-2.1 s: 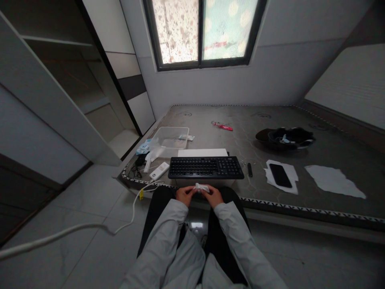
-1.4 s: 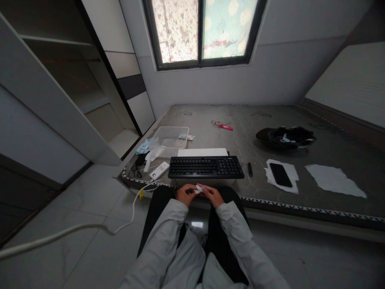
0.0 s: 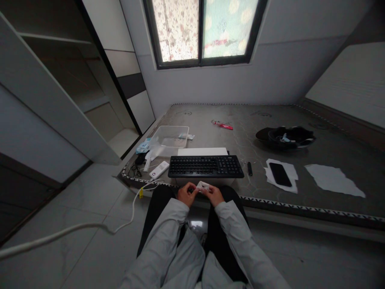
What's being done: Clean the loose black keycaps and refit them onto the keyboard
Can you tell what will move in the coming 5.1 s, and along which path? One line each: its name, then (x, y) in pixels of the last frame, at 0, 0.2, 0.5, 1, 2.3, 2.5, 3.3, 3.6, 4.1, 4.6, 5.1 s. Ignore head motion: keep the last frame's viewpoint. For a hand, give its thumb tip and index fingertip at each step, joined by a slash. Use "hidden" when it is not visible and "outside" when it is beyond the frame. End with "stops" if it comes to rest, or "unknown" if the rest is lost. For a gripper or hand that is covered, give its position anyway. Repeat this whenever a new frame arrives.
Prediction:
black keycap: hidden (199, 189) (200, 190) (201, 189) (201, 188) (201, 187) (197, 190) (199, 190) (196, 187) (197, 188) (191, 183)
left hand: (198, 189)/(196, 189) (194, 186)/(194, 187) (194, 186)/(193, 186) (197, 187)/(198, 186) (200, 190)/(200, 187) (200, 189)/(200, 186) (199, 193)/(198, 188) (200, 193)/(198, 191) (199, 190)/(196, 186) (199, 190)/(197, 187) (191, 183)/(188, 181)
right hand: (201, 189)/(200, 184) (201, 190)/(200, 186) (202, 189)/(201, 186) (203, 187)/(202, 184) (205, 185)/(203, 181) (208, 183)/(206, 181) (201, 190)/(198, 186) (202, 188)/(200, 188) (200, 191)/(197, 187) (202, 188)/(200, 186) (205, 188)/(206, 189)

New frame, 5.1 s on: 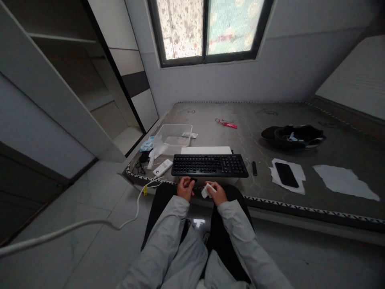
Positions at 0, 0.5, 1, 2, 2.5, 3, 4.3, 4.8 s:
white cleaning wipe: (206, 191) (212, 190) (212, 189) (209, 191) (220, 174) hidden hidden hidden
black keycap: (194, 181) (201, 184) (202, 185) (201, 188) (210, 172) (216, 157) stops
left hand: (194, 181)/(191, 179) (200, 186)/(199, 181) (199, 184)/(201, 183) (199, 186)/(200, 186) (194, 182)/(197, 182) stops
right hand: (208, 186)/(209, 188) (205, 187)/(204, 180) (204, 188)/(204, 183) (202, 192)/(200, 188) (210, 173)/(210, 172) (216, 158)/(218, 158) stops

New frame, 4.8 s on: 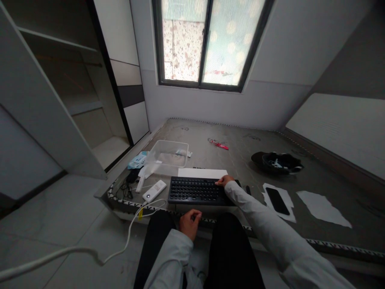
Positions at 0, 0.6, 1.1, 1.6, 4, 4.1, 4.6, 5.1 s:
white cleaning wipe: hidden hidden (210, 216) (209, 211) (209, 213) (208, 215) (202, 215) (202, 218)
black keycap: hidden hidden hidden hidden (233, 166) (234, 167) (205, 207) hidden
left hand: (200, 214)/(202, 215) (198, 212)/(200, 213) (205, 213)/(205, 213) (198, 205)/(197, 202) (199, 203)/(200, 208) (200, 203)/(200, 209) (198, 207)/(200, 211) (199, 215)/(201, 211)
right hand: (217, 185)/(219, 185) (218, 183)/(219, 182) (211, 221)/(210, 205) (217, 207)/(213, 208) (234, 167)/(235, 169) (236, 168)/(237, 169) (210, 208)/(209, 209) (206, 221)/(204, 216)

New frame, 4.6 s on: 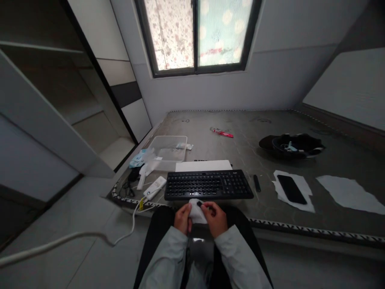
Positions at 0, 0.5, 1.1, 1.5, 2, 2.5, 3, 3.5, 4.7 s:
left hand: (192, 204)/(196, 208) (193, 213)/(196, 207) (196, 215)/(198, 206) (198, 212)/(195, 203) (197, 212)/(195, 205) (197, 215)/(195, 209) stops
right hand: (205, 205)/(205, 205) (202, 218)/(201, 213) (203, 218)/(198, 214) (207, 207)/(205, 204) (208, 206)/(201, 205) (207, 211)/(201, 211) (206, 211)/(201, 211) (203, 213)/(198, 208) (202, 215)/(200, 212)

